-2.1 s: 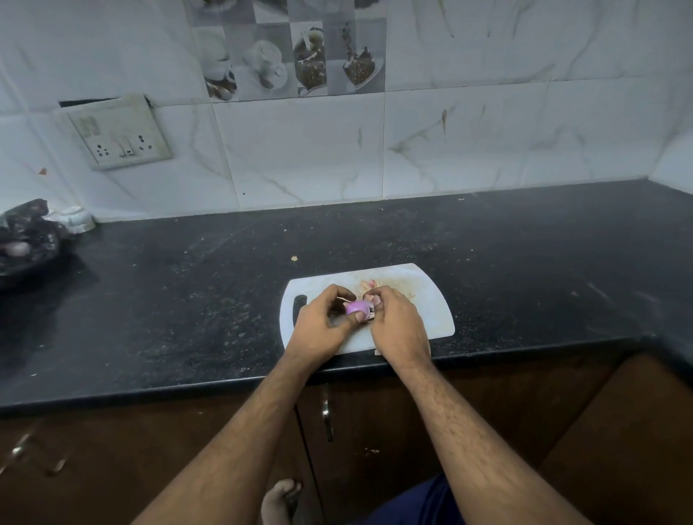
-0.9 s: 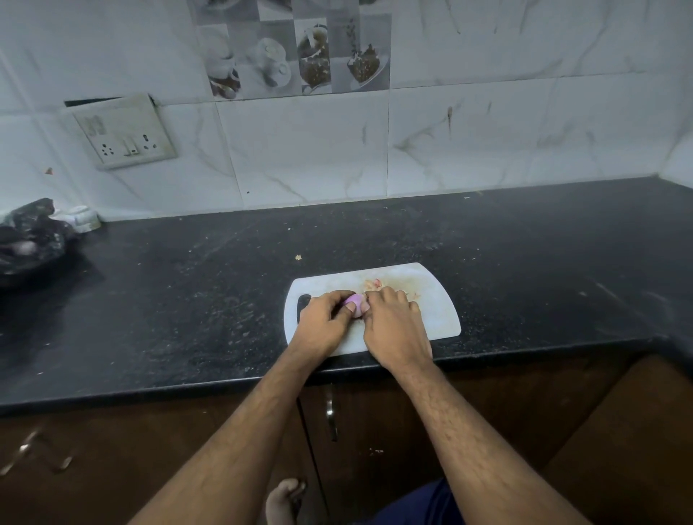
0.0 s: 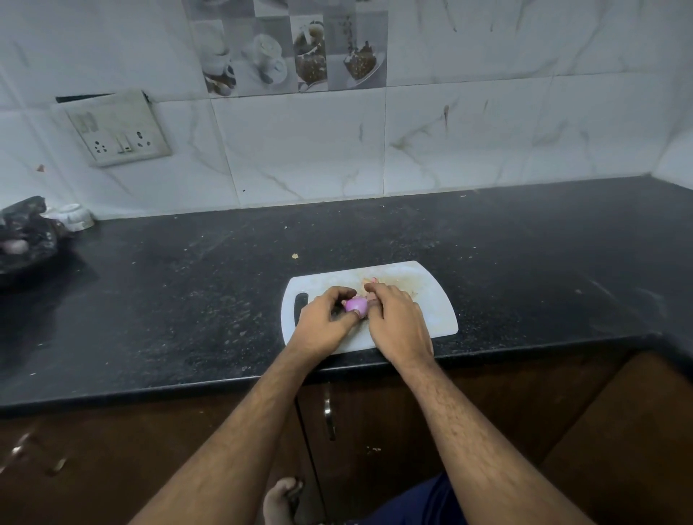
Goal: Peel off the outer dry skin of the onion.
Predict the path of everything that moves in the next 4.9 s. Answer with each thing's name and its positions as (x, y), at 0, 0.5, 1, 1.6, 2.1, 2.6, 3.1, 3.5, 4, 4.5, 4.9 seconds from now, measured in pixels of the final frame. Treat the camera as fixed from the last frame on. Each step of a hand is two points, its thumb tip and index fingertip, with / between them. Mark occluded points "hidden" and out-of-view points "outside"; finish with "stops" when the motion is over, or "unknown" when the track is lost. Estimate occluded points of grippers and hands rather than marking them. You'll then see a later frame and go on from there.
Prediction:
right hand: (373, 296)/(366, 283) (370, 298)/(360, 295) (375, 304)/(366, 299) (367, 297)/(364, 293) (372, 302)/(367, 297) (390, 304)/(382, 296) (390, 297)/(383, 293) (365, 296)/(365, 294) (378, 305)/(374, 296) (371, 301)/(372, 298) (379, 294)/(375, 302)

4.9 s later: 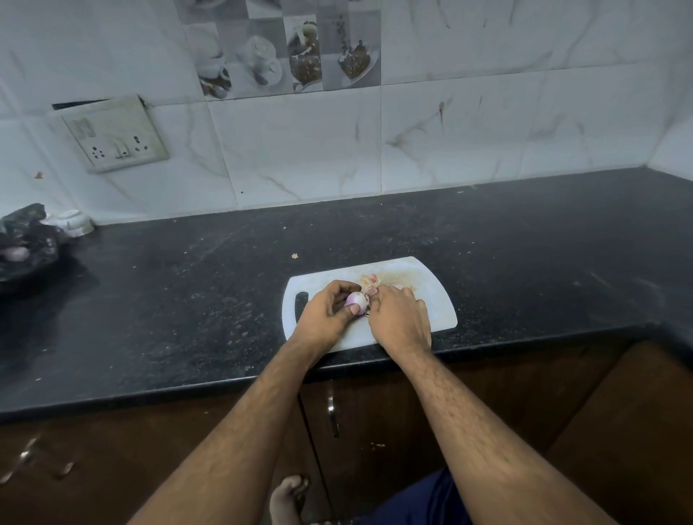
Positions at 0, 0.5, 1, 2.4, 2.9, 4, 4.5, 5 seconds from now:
left hand: (358, 307)/(359, 293) (363, 307)/(361, 293) (362, 313)/(355, 286) (364, 316)/(352, 295) (365, 322)/(355, 302) (360, 310)/(350, 283) stops
right hand: (378, 291)/(375, 299) (374, 290)/(375, 307) (380, 295)/(376, 289) (366, 295)/(363, 289) (374, 295)/(371, 298) (358, 289)/(362, 296) (371, 292)/(371, 309) (375, 292)/(376, 305)

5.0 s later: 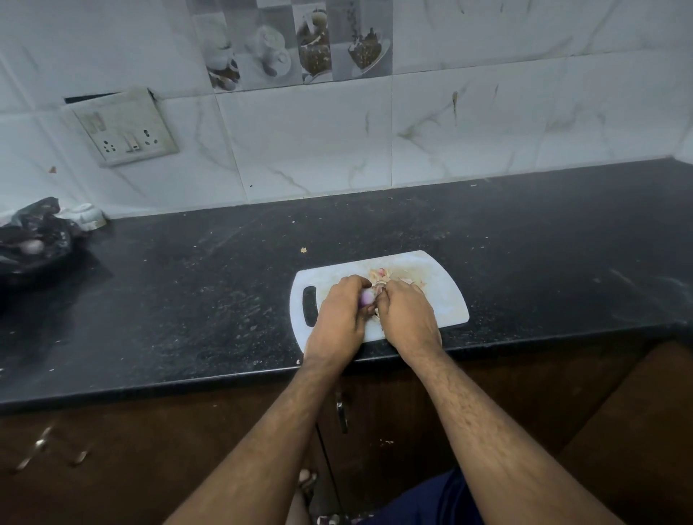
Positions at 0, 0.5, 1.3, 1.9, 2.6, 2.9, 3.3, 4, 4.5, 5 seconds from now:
left hand: (370, 302)/(370, 290) (363, 289)/(361, 274) (371, 302)/(372, 285) (370, 301)/(368, 281) (365, 297)/(361, 278) (364, 301)/(364, 281) (366, 300)/(371, 286) (366, 304)/(359, 280) (375, 306)/(365, 283) (364, 298)/(351, 277)
right hand: (386, 287)/(386, 301) (382, 291)/(384, 288) (373, 292)/(375, 289) (376, 286)/(377, 299) (375, 293)/(376, 297) (373, 295)/(376, 298) (369, 295)/(375, 296) (377, 284)/(373, 289) (374, 291)/(377, 298) (399, 280)/(393, 282)

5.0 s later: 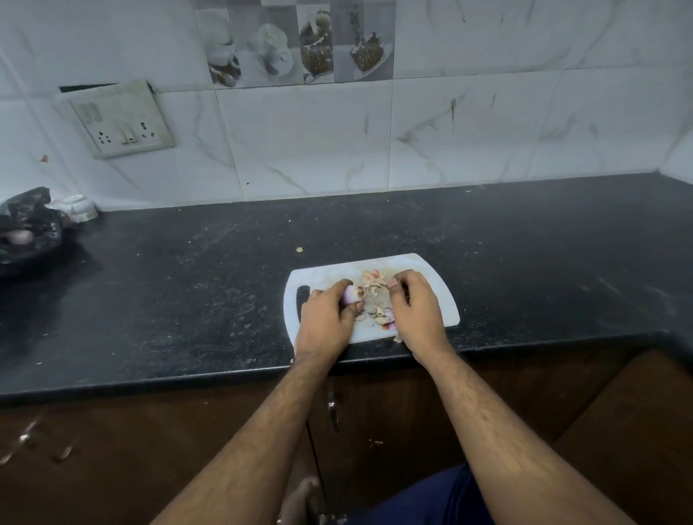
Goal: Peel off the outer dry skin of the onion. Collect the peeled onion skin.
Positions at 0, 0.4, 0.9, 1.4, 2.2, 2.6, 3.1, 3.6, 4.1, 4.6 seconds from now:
small purple onion: (352, 294) (340, 286) (322, 281) (328, 282) (319, 273) (328, 262) (327, 260) (335, 254) stops
bunch of dry onion skins: (377, 298) (377, 298) (384, 302) (395, 248) (372, 217) (360, 205) (339, 210) (365, 202) (393, 194) (422, 185)
left hand: (359, 299)/(346, 278) (346, 289)/(339, 276) (326, 282)/(318, 270) (334, 295)/(317, 282) (330, 291)/(311, 282) (331, 283)/(330, 261) (330, 278)/(329, 261) (344, 269)/(343, 261) (354, 267)/(345, 258) (401, 317)/(377, 288)
right hand: (394, 282)/(388, 284) (372, 290)/(378, 287) (373, 292)/(383, 288) (369, 306)/(364, 301) (374, 313)/(359, 310) (405, 272)/(407, 265) (357, 280)/(355, 277) (358, 329)/(356, 310) (364, 329)/(376, 327) (419, 250)/(412, 266)

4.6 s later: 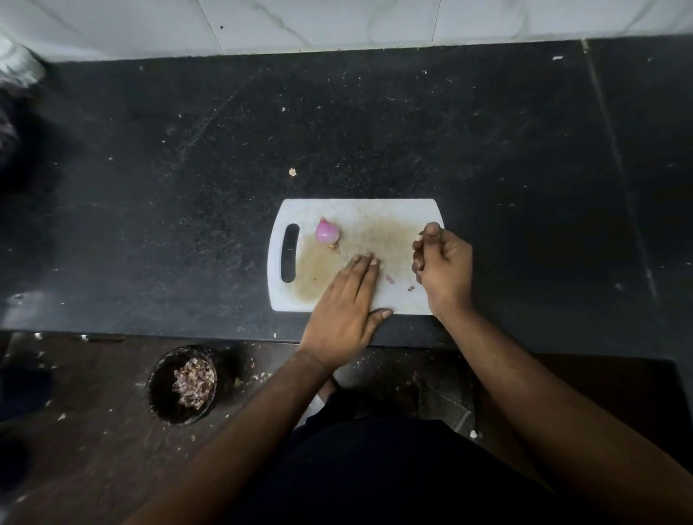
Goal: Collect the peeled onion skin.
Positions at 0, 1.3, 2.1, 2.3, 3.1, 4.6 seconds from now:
small purple onion: (327, 233) (327, 233) (327, 233) (313, 252) (315, 247) (326, 249)
left hand: (389, 305)/(371, 261) (337, 272)/(336, 257) (344, 273)/(345, 270) (307, 266)/(309, 261) (318, 255)/(323, 236) (416, 288)/(407, 259)
right hand: (430, 223)/(415, 247) (405, 227)/(421, 261) (369, 257)/(383, 260) (360, 255)/(367, 249) (334, 255)/(341, 252) (466, 265)/(461, 292)

